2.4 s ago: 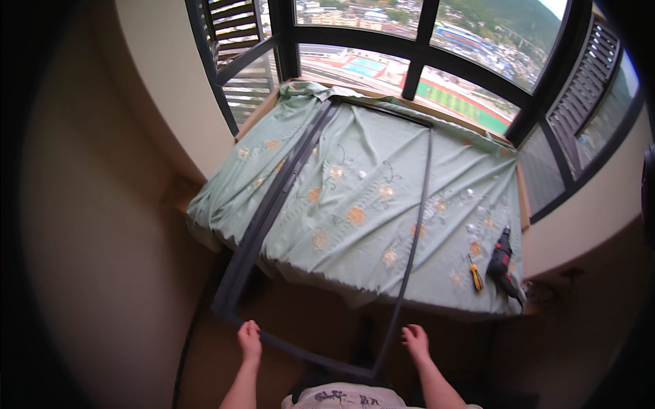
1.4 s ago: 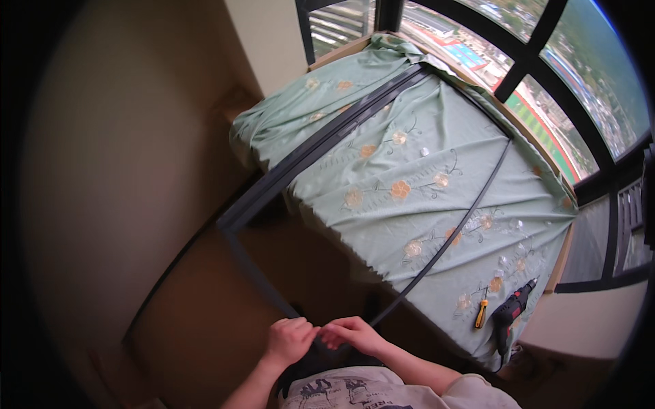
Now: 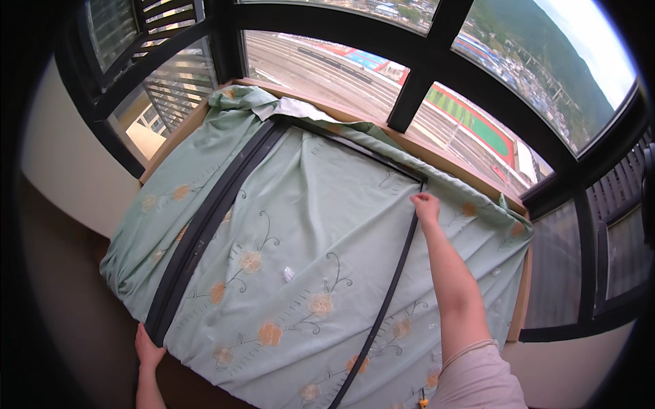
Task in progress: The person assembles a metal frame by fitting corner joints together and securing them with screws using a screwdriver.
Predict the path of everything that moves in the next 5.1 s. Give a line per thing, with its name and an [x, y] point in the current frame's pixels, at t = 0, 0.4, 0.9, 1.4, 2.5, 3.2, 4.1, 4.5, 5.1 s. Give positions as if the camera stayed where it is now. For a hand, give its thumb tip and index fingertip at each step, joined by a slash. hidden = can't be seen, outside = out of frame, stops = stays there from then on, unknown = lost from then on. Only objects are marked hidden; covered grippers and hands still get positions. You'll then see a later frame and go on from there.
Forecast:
dark gray metal screen frame: [192, 251] [197, 239] [184, 248] [188, 254] [51, 299] hidden outside [398, 353] [381, 313]
left hand: [161, 348]/[142, 325] [156, 355]/[137, 326] [143, 364]/[122, 333] [144, 367]/[125, 344] unknown
right hand: [411, 198]/[413, 199] [414, 180]/[418, 180] [410, 191]/[413, 187] [412, 196]/[414, 193] [460, 334]/[463, 333] outside outside outside outside

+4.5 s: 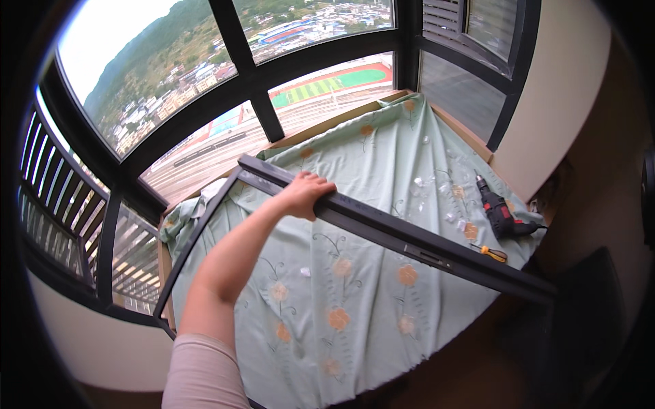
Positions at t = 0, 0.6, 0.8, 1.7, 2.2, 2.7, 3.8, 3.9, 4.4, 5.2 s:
dark gray metal screen frame: [422, 243] [396, 249] [389, 246] [402, 243] [416, 292] [409, 323] [380, 321] [380, 321] [380, 300] [421, 303]
left hand: [313, 215]/[333, 192] [307, 197]/[321, 185] [307, 190]/[320, 181] outside outside outside outside outside outside outside
right hand: outside outside outside outside outside outside outside outside outside [524, 329]/[523, 326]

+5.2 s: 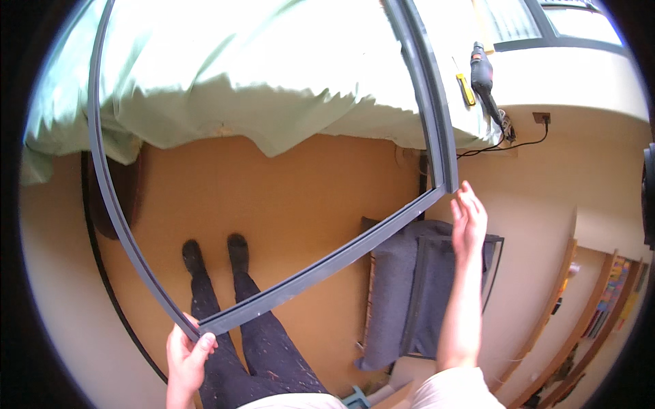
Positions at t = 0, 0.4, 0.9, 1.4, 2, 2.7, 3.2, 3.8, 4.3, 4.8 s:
dark gray metal screen frame: [406, 20] outside outside outside stops
yellow and black screwdriver: [465, 87] [465, 87] [465, 87] [465, 87] [465, 87] [450, 82] [598, 266] hidden hidden outside
left hand: [211, 334]/[198, 328] [207, 331]/[199, 323] [195, 326]/[197, 321] [177, 341]/[175, 332] outside [357, 323]/[351, 312] unknown
right hand: [467, 197]/[464, 194] [449, 192]/[448, 191] [428, 183]/[427, 181] [428, 237]/[427, 236] outside [445, 98]/[452, 87] [563, 292]/[568, 243] unknown

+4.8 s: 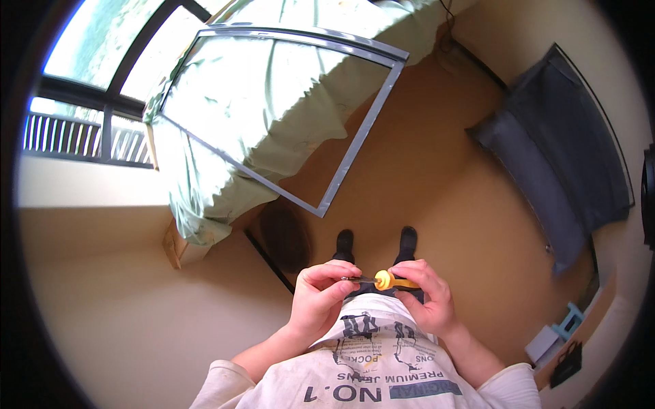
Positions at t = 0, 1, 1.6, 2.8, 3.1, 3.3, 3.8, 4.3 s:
dark gray metal screen frame: [283, 34] [305, 161] [302, 171] [305, 171] [307, 172] [314, 172] [327, 179] [333, 183]
yellow and black screwdriver: [389, 280] [350, 237] [347, 233] stops
small metal screw: [347, 279] [323, 231] [320, 227] stops
left hand: [347, 287]/[348, 274] [306, 210]/[313, 221] [309, 211]/[312, 224] [309, 211]/[316, 221] [315, 217]/[324, 220] [335, 234]/[340, 231] [336, 231]/[340, 227] [332, 224]/[339, 224]
right hand: [398, 293]/[397, 271] [355, 251]/[357, 236] [352, 247]/[354, 232] [355, 246]/[365, 237] [363, 239]/[366, 235] [362, 238]/[364, 237] [358, 239]/[364, 227] [359, 249]/[364, 231]

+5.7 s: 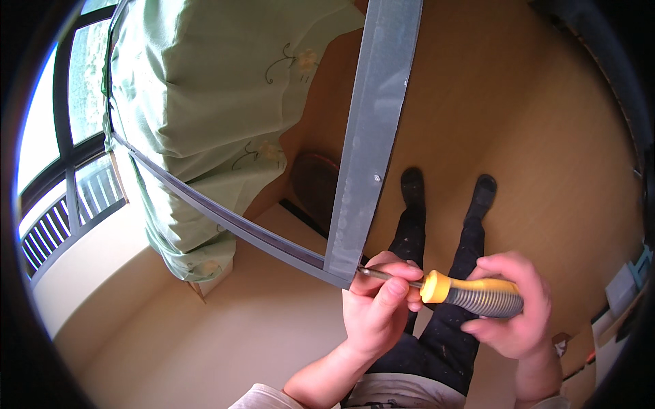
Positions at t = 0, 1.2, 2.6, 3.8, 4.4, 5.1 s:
dark gray metal screen frame: [379, 107] hidden outside hidden hidden hidden
yellow and black screwdriver: [443, 289] [485, 304] hidden hidden hidden hidden
left hand: [395, 289]/[411, 269] [369, 271]/[373, 239] [254, 188]/[263, 195] [227, 65]/[244, 68] unknown
right hand: [462, 322]/[485, 261] [499, 329]/[498, 297] outside unknown

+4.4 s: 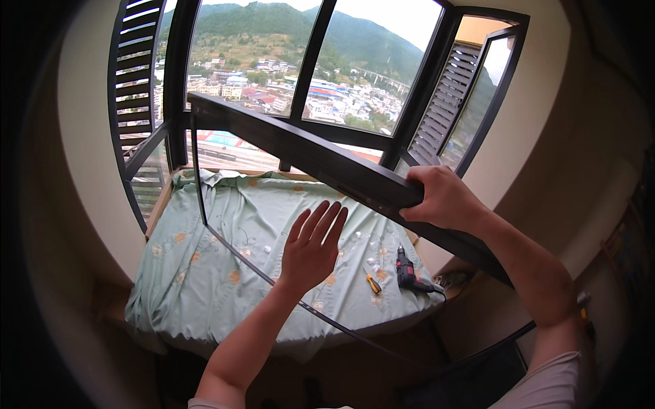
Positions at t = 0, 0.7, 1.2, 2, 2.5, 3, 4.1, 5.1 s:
dark gray metal screen frame: [358, 179] [344, 205] [353, 187] [366, 184] [334, 176] [419, 163] [337, 384] outside
left hand: [332, 241]/[343, 211] [342, 255]/[346, 234] [312, 312]/[317, 297] [304, 330]/[308, 316] [327, 331]/[335, 338] [338, 318]/[343, 317] [343, 404]/[333, 386] outside
right hand: [409, 210]/[415, 191] [396, 231]/[401, 215] [399, 231]/[402, 215] [397, 228]/[404, 213] [395, 216]/[402, 202] [478, 235]/[484, 218] [584, 347]/[592, 330] [579, 379]/[590, 364]

